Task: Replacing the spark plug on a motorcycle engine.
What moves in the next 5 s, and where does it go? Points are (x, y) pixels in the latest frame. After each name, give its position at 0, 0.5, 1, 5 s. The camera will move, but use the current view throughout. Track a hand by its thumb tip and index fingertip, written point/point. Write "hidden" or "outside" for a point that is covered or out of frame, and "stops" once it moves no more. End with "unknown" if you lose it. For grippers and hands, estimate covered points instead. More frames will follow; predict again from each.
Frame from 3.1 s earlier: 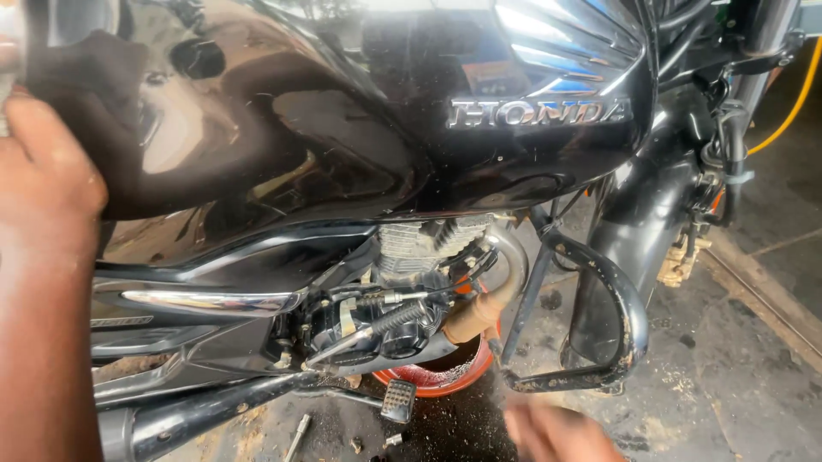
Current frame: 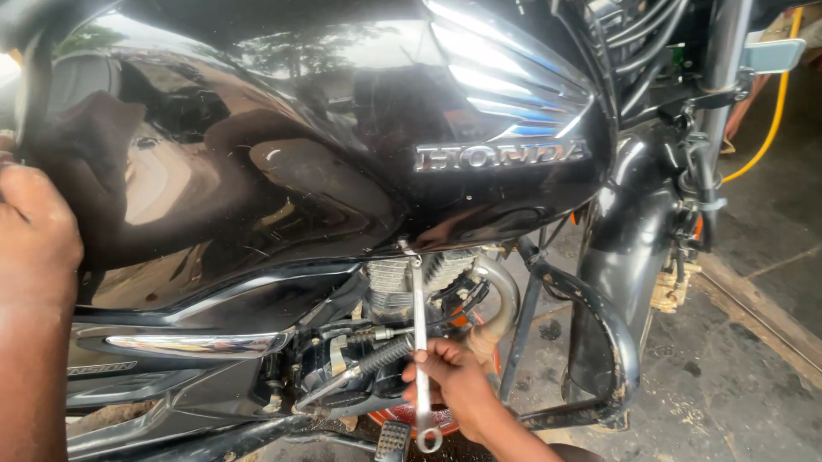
silver ring spanner: (421, 353) (412, 347) (448, 349) (432, 324)
small grey rag: hidden hidden (33, 170) outside
right hand: (418, 354)/(411, 360) (417, 349)/(409, 375) (452, 349)/(441, 358) (434, 321)/(427, 329)

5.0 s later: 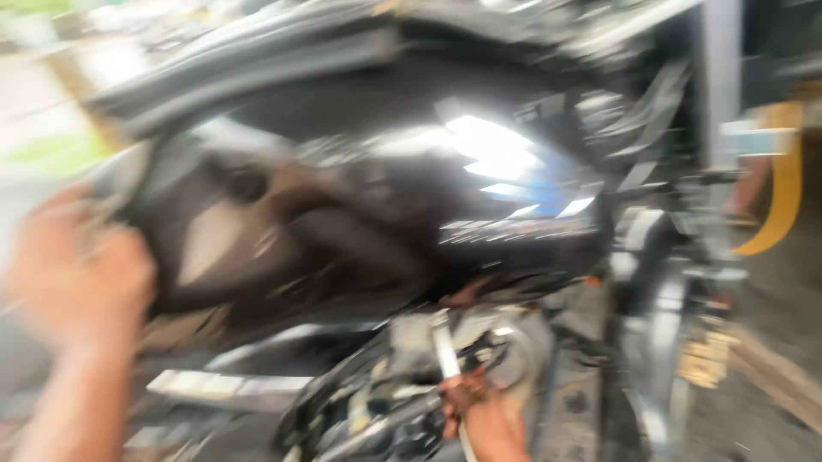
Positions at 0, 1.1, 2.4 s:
silver ring spanner: (452, 382) (474, 366) (442, 410)
small grey rag: (92, 234) (94, 234) (111, 239)
left hand: (119, 232)/(106, 204) (100, 229)/(89, 214) (124, 259)/(129, 237)
right hand: (455, 380)/(446, 387) (470, 355)/(455, 364) (461, 371)/(445, 380)

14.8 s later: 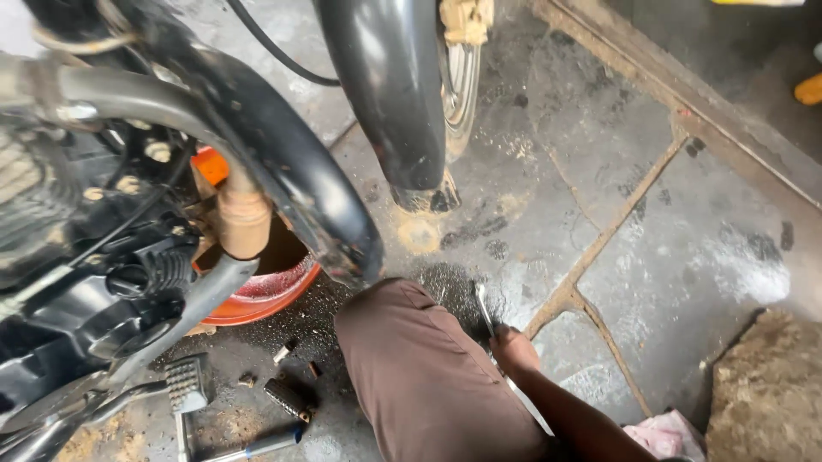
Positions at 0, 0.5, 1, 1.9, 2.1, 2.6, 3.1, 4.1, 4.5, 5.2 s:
silver ring spanner: (505, 353) (394, 324) outside (45, 182) outside outside outside (61, 219) outside outside
right hand: (492, 338)/(498, 339) (411, 326)/(400, 319) (48, 229)/(39, 243) (156, 165)/(158, 188) (67, 202)/(60, 228) (36, 202)/(30, 225) (111, 199)/(116, 215) (157, 147)/(166, 164) (114, 176)/(107, 184) (131, 153)/(135, 169)

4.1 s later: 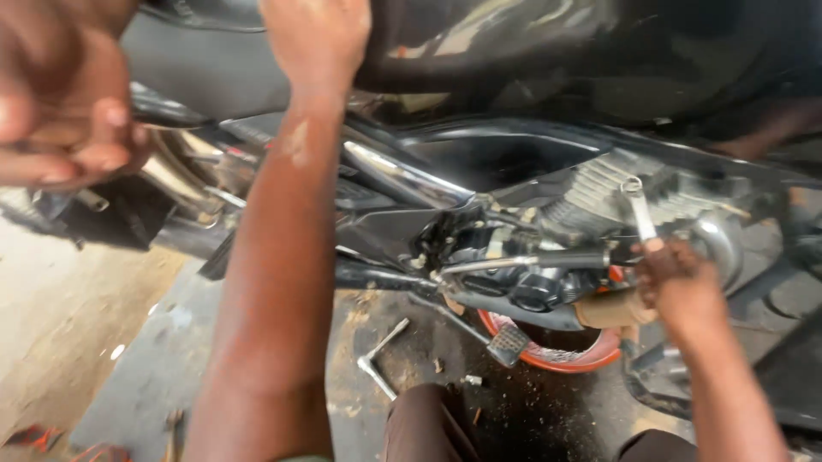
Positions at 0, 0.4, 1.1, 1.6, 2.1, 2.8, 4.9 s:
silver ring spanner: (655, 263) (627, 275) (673, 256) (679, 285) (636, 273) hidden (552, 452)
right hand: (653, 246)/(637, 253) (636, 245)/(619, 241) (657, 245)/(639, 247) (657, 241)/(634, 246) (637, 241)/(619, 237) unknown

